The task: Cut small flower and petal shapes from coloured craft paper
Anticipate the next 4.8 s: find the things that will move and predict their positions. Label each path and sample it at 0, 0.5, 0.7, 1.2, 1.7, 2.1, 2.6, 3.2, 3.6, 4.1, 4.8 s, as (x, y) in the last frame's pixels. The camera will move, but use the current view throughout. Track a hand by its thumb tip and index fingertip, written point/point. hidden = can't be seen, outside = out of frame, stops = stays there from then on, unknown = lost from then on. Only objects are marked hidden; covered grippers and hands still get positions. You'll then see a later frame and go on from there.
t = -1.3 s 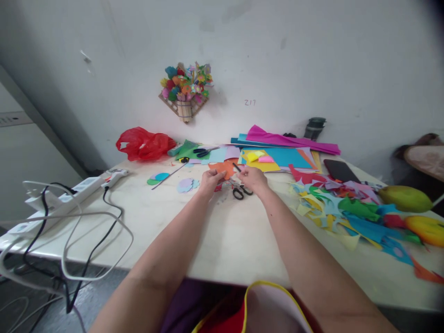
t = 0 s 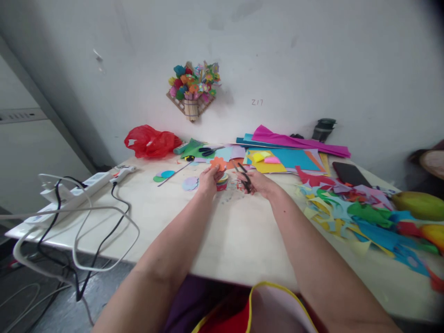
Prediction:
black-handled scissors: (242, 179) (233, 182) (232, 181) (231, 180) (231, 180) (232, 180) (232, 180) (232, 180) (232, 180) (241, 181) (246, 188)
left hand: (221, 163)/(218, 166) (222, 162)/(218, 166) (222, 162)/(219, 166) (222, 162)/(219, 165) (222, 162)/(218, 165) (221, 164)/(218, 165) (222, 164)/(219, 166) (221, 164)/(218, 166) (221, 165)/(218, 166) (221, 166)/(217, 166) (223, 174)/(220, 172)
right hand: (234, 175)/(240, 180) (223, 179)/(229, 185) (221, 178)/(229, 184) (220, 177)/(229, 183) (219, 177)/(229, 183) (220, 178)/(229, 182) (222, 178)/(229, 182) (223, 179)/(230, 182) (221, 178)/(229, 182) (234, 184)/(242, 189) (241, 196)/(248, 194)

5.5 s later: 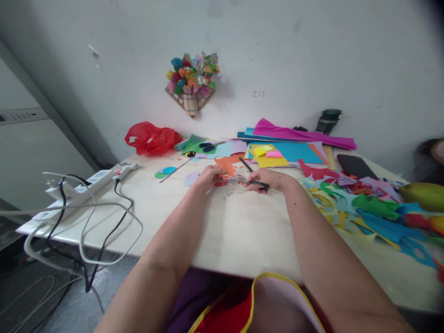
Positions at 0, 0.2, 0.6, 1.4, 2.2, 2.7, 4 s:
orange paper flower: (224, 169) (224, 169) (224, 169) (224, 169) (225, 169) (225, 169) (235, 172)
right hand: (241, 192)/(248, 190) (241, 192)/(247, 190) (240, 192)/(247, 190) (241, 191)/(246, 188) (240, 192)/(246, 189) (239, 193)/(247, 189) (234, 170)/(240, 174)

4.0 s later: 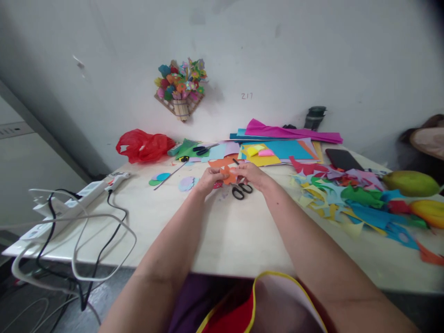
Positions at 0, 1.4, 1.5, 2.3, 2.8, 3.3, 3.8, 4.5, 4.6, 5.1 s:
black-handled scissors: (238, 189) (232, 183) (233, 181) (228, 176) stops
orange paper flower: (228, 174) (213, 163) stops
left hand: (228, 176)/(224, 177) (216, 161)/(212, 165) stops
right hand: (227, 172)/(234, 175) (239, 190)/(235, 185) (238, 186)/(235, 182) (217, 174)/(225, 179) stops

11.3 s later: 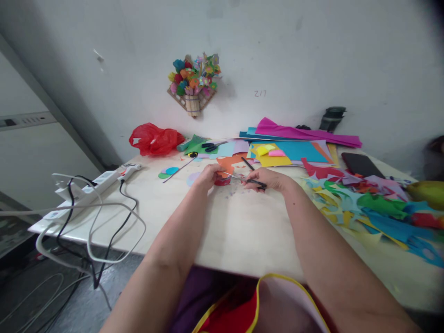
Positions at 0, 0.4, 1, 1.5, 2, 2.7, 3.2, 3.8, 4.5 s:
orange paper flower: (225, 168) (226, 170) (225, 169) (225, 168) (224, 166) (225, 160) (246, 168) (253, 165) (274, 172)
left hand: (224, 169)/(222, 164) (225, 170)/(223, 168) (225, 170)/(223, 168) (224, 170)/(222, 168) (223, 166)/(221, 164) (229, 160)/(225, 163) unknown
right hand: (240, 190)/(246, 188) (239, 191)/(245, 189) (238, 190)/(245, 187) (239, 189)/(244, 188) (236, 192)/(244, 190) (243, 188)/(242, 185) (236, 162)/(243, 167) (252, 156)/(254, 165) (275, 167)/(276, 167)

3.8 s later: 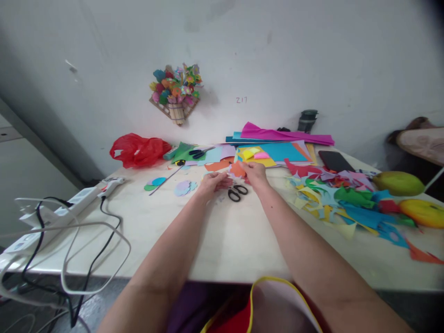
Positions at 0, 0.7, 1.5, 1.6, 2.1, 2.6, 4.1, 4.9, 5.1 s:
black-handled scissors: (234, 191) (234, 191) (230, 184) (232, 180) (236, 171) (230, 166) (231, 181) stops
orange paper flower: (238, 170) (259, 175) stops
lavender paper flower: (226, 172) (228, 175) (217, 167) (216, 167) (226, 172) (222, 174) (214, 172) stops
left hand: (231, 172)/(228, 178) (227, 174)/(221, 177) (217, 167)/(210, 171) (217, 167)/(210, 171) (225, 173)/(217, 175) (227, 173)/(224, 173) (221, 170)/(218, 170) stops
right hand: (237, 161)/(240, 169) (261, 170)/(262, 169) (232, 189)/(230, 183) (232, 185)/(232, 181) (228, 171)/(232, 167) (223, 174)/(230, 166) (224, 182)/(230, 184) stops

